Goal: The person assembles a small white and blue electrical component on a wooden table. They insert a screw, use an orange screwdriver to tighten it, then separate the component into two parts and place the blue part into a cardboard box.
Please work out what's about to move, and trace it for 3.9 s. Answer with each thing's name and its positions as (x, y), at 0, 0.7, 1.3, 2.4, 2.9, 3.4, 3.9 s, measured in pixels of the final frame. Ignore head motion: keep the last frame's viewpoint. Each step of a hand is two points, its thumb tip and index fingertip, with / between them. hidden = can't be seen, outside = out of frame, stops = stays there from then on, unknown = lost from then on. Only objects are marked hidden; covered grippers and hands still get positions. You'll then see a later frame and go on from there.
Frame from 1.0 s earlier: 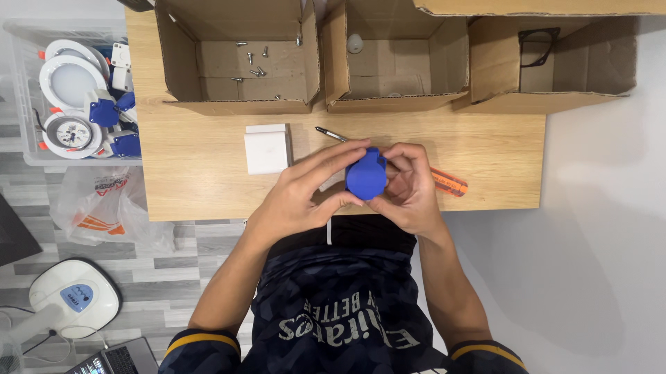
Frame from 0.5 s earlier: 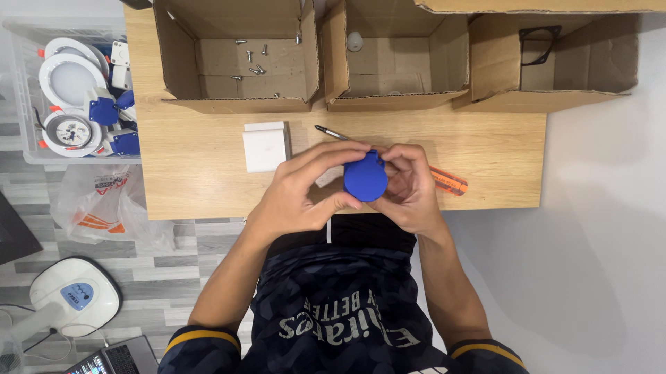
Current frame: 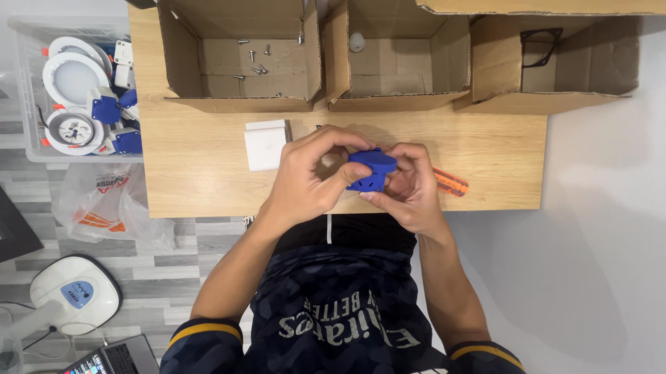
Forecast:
left hand: (375, 174)/(370, 152) (374, 142)/(373, 143) (375, 143)/(374, 145) (375, 156)/(377, 147) (378, 175)/(380, 153) (375, 207)/(373, 169) (372, 203)/(365, 165)

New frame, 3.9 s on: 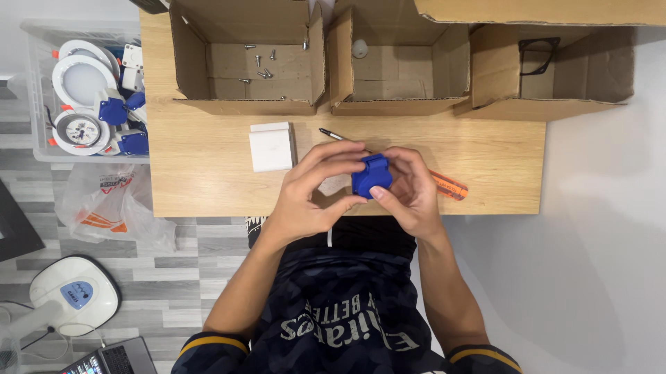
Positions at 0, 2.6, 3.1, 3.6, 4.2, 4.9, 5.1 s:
blue socket with flip lid: (371, 177) (358, 169) (352, 172) (355, 179) (357, 177) (350, 176) (351, 178)
left hand: (373, 204)/(367, 167) (369, 197)/(358, 151) (363, 202)/(351, 151) (367, 201)/(358, 159) (362, 222)/(352, 146) (350, 201)/(343, 149) (342, 199)/(345, 146)

